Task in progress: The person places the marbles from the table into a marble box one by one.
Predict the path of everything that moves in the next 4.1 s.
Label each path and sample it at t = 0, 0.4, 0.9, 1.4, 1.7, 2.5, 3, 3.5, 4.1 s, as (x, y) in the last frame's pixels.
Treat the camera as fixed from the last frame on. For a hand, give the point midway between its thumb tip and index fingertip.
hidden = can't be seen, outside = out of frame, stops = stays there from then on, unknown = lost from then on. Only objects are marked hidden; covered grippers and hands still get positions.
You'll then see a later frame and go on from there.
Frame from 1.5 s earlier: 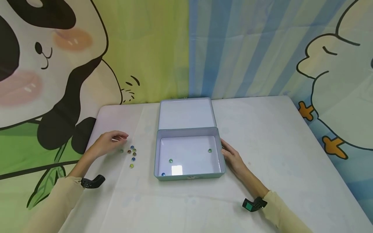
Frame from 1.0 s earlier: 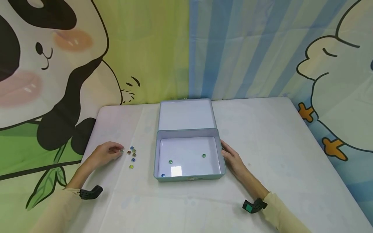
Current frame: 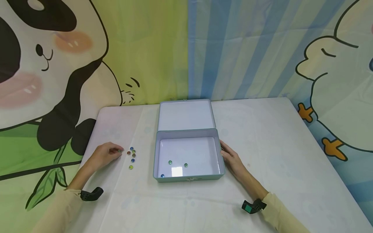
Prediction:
clear green marble: (122, 152) (126, 145) (152, 137) (192, 143) (209, 149) (212, 148) (208, 151) stops
left hand: (119, 153) (124, 147) (150, 139) (190, 145) (207, 151) (212, 150) (199, 138) (148, 138) (125, 152)

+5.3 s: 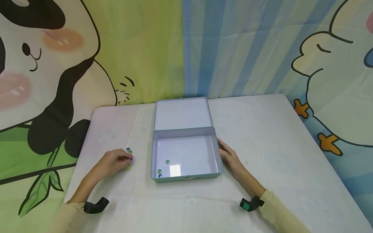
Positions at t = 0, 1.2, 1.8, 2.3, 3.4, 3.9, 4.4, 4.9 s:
dark blue marble: (130, 161) (192, 137) (212, 145) (212, 148) (164, 172) stops
left hand: (129, 162) (190, 139) (211, 146) (212, 148) (205, 146) (180, 137) (137, 137) (125, 149)

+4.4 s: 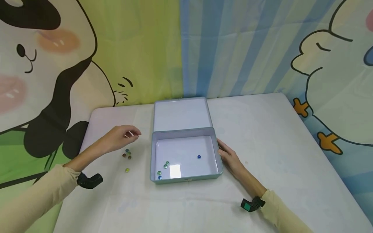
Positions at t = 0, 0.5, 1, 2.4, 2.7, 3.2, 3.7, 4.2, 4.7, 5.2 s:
light blue marble: (127, 150) (127, 150) (127, 150) (152, 140) (169, 145) (203, 154) (217, 152) (208, 157) stops
left hand: (136, 138) (124, 150) (125, 151) (150, 140) (165, 147) (199, 154) (212, 154) (210, 153) (177, 138) (130, 146)

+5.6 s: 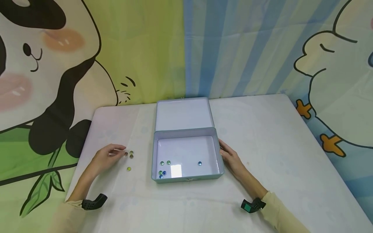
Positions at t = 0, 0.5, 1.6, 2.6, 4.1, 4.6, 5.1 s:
red marble: (126, 154) (127, 154) (127, 152) (185, 137) (213, 153) (203, 163) (203, 163)
left hand: (121, 151) (124, 154) (124, 151) (182, 139) (210, 149) (167, 142) (133, 150)

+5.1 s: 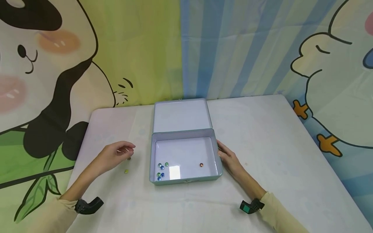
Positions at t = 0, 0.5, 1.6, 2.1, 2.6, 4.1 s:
clear yellow-green marble: hidden (130, 155) (130, 154) (142, 141) (187, 135) (186, 169)
left hand: (131, 152) (126, 156) (128, 154) (141, 142) (186, 137) (184, 141)

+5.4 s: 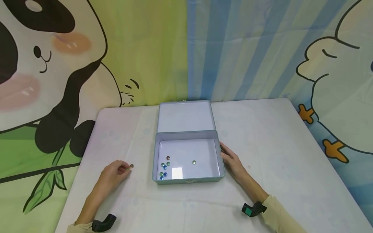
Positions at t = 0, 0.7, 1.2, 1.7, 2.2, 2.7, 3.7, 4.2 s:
yellow marble: (129, 170) (152, 157) (191, 141) (211, 147) (212, 148) (208, 151) stops
left hand: (126, 171) (150, 160) (189, 144) (210, 148) (212, 149) (207, 144) (128, 158) (129, 164)

